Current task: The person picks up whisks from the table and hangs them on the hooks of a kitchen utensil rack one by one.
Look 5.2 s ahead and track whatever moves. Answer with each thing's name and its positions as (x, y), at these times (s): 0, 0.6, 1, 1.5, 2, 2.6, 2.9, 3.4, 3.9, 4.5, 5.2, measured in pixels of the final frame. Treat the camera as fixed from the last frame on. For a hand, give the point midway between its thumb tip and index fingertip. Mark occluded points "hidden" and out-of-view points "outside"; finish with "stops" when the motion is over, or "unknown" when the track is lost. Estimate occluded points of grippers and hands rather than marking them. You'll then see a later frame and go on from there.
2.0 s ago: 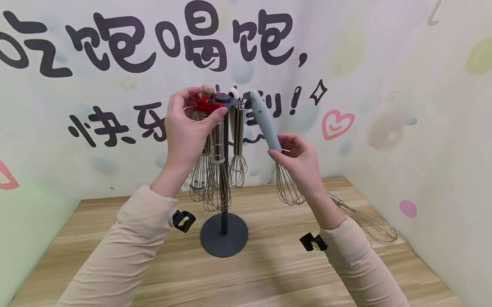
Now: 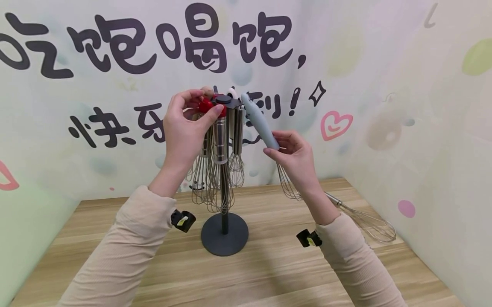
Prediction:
whisk with light blue handle: (273, 147) (264, 151) (257, 152) (247, 154) stops
right hand: (268, 142) (258, 145) (251, 148) (243, 151) (240, 153) (254, 150) (276, 148) (303, 162) (324, 177) (337, 194) (344, 201)

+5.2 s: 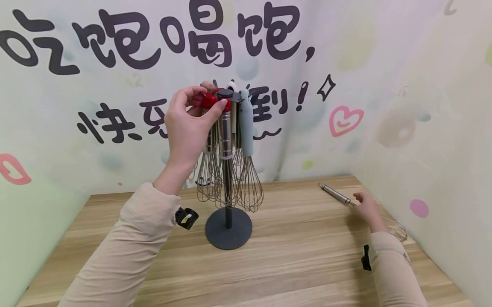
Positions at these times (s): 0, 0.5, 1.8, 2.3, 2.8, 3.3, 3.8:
stainless steel whisk with hanging loop: (360, 209) (360, 208) (352, 212) (347, 207) (334, 195) (328, 184) (318, 174)
right hand: (353, 199) (356, 204) (343, 209) (335, 201) (324, 190) (319, 175) (312, 167)

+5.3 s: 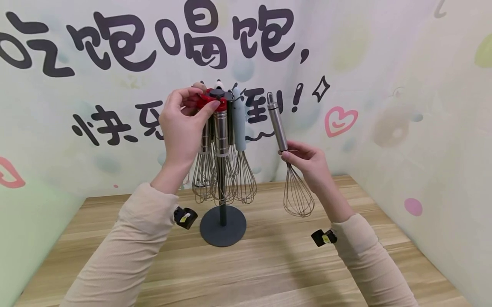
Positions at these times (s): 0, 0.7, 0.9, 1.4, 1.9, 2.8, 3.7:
stainless steel whisk with hanging loop: (285, 154) (272, 156) (268, 156) (262, 156) (255, 158) (247, 160) (243, 161)
right hand: (283, 148) (269, 151) (265, 151) (259, 152) (253, 156) (244, 158) (246, 158)

